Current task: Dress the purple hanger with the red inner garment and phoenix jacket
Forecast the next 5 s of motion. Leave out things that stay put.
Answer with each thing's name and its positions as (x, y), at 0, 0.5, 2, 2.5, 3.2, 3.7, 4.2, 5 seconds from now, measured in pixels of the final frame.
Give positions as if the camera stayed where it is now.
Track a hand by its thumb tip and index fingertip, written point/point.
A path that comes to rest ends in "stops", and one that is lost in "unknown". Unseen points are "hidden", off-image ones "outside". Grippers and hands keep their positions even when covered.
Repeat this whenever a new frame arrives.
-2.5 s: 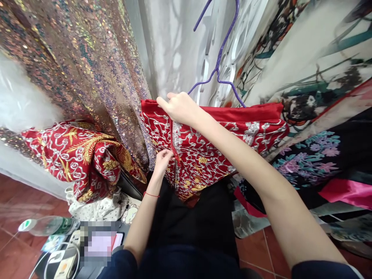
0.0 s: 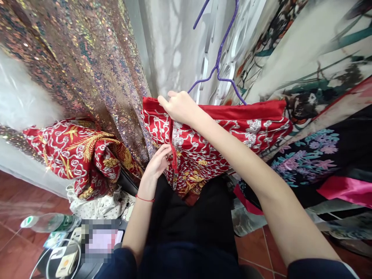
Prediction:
red embroidered inner garment: (201, 151) (214, 144) (203, 144) (202, 144) (202, 147) (191, 152) (198, 150) (197, 154)
left hand: (173, 147)/(171, 149) (171, 149)/(171, 152) (167, 155)/(168, 157) (165, 161)/(165, 160) (172, 161)/(173, 162) (164, 148)/(163, 148) (160, 113)/(161, 107) (149, 94)/(149, 98)
right hand: (165, 103)/(160, 102) (175, 128)/(173, 123) (169, 152)/(169, 158) (169, 153)/(167, 155) (169, 141)/(168, 141) (189, 129)/(187, 134) (254, 114)/(260, 114) (269, 109)/(261, 126)

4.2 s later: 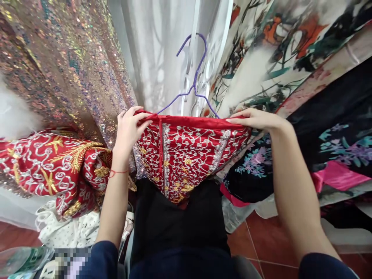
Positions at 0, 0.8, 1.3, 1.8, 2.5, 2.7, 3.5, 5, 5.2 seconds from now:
red embroidered inner garment: (187, 153) (186, 157) (187, 151) (186, 161) (186, 157) (187, 163) (191, 167) (193, 168) (195, 168)
left hand: (152, 122)/(152, 117) (139, 105)/(138, 109) (136, 96)/(132, 106) (142, 113)/(137, 115) (147, 112)/(145, 122) (146, 114)/(147, 122) (151, 160)/(149, 153) (159, 149)/(159, 153) (151, 148)/(150, 154)
right hand: (227, 121)/(231, 121) (236, 117)/(233, 130) (251, 111)/(244, 119) (233, 118)/(224, 126) (252, 106)/(247, 119) (230, 134)/(235, 126) (160, 163)/(162, 170) (163, 174)/(162, 178) (155, 177)/(159, 181)

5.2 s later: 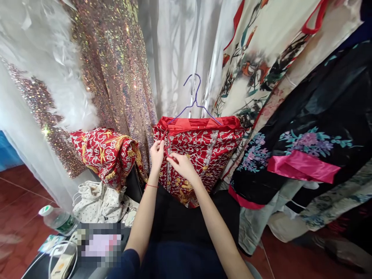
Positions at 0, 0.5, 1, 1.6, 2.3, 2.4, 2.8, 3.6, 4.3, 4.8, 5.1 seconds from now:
red embroidered inner garment: (196, 157) (196, 157) (196, 154) (194, 144) (197, 142) (197, 142) (199, 139) (196, 142) (191, 144) (190, 144) (186, 143)
left hand: (165, 141)/(164, 146) (162, 145)/(162, 146) (168, 148)/(168, 147) (173, 153)/(170, 148) (169, 148)/(168, 149) (167, 148)/(167, 152) (164, 138)/(162, 136) (174, 139)/(173, 139) (170, 128)/(168, 130) (165, 121)/(162, 124) (165, 122)/(162, 128)
right hand: (167, 158)/(169, 163) (161, 141)/(163, 148) (164, 140)/(164, 144) (169, 144)/(166, 143) (169, 145)/(168, 145) (170, 144)/(169, 147) (187, 141)/(185, 144) (169, 133)/(170, 140) (178, 123)/(172, 119) (175, 121)/(172, 119) (176, 120)/(172, 118)

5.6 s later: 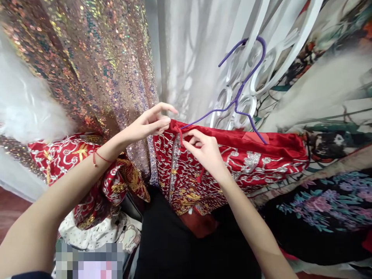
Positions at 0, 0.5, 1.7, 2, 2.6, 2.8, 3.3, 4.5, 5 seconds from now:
red embroidered inner garment: (212, 172) (208, 169) (213, 176) (210, 174) (212, 171) (211, 173) (211, 174) (217, 169) (219, 170)
left hand: (171, 121)/(174, 125) (165, 110)/(165, 109) (179, 146)/(177, 144) (178, 133)/(175, 133) (169, 131)/(167, 132) (159, 124)/(161, 123) (174, 132)/(169, 130) (177, 143)/(171, 147) (178, 143)/(166, 144)
right hand: (184, 142)/(182, 140) (187, 138)/(182, 140) (178, 138)/(174, 137) (181, 132)/(177, 131) (204, 142)/(200, 141) (202, 148)/(197, 145) (194, 149)/(194, 140) (181, 154)/(181, 153) (187, 158)/(186, 161)

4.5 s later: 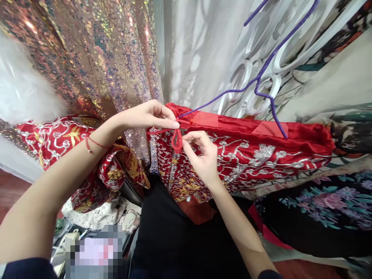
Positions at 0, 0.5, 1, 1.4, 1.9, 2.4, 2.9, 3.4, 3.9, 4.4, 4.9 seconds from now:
red embroidered inner garment: (224, 159) (226, 160) (229, 162) (229, 162) (215, 171) (217, 171) (222, 161) (220, 160) (216, 168) (217, 165) (215, 161)
left hand: (179, 128)/(172, 134) (180, 128)/(167, 130) (175, 140)/(173, 137) (178, 135)/(167, 139) (178, 121)/(160, 129) (165, 135)/(166, 135) (175, 126)/(172, 128) (173, 133)/(166, 146) (171, 121)/(169, 124) (167, 112)/(162, 116) (168, 113)/(167, 108)
right hand: (183, 141)/(183, 140) (189, 146)/(188, 149) (183, 146)/(186, 135) (191, 136)/(186, 135) (203, 136)/(201, 146) (202, 138)/(198, 132) (170, 136)/(172, 124) (180, 133)/(173, 132) (198, 130)/(193, 130) (206, 132)/(201, 131) (284, 145)/(283, 143)

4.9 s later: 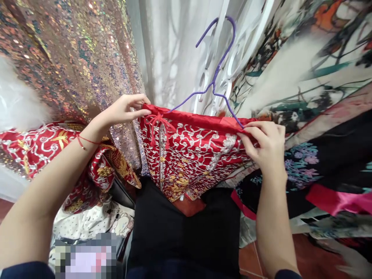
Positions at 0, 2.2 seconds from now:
red embroidered inner garment: (192, 151) (185, 172)
purple hanger: (213, 84) (208, 90)
red and gold phoenix jacket: (55, 149) (70, 171)
left hand: (151, 115)/(150, 111) (85, 209)/(76, 208)
right hand: (241, 133)/(241, 132) (228, 139)/(228, 142)

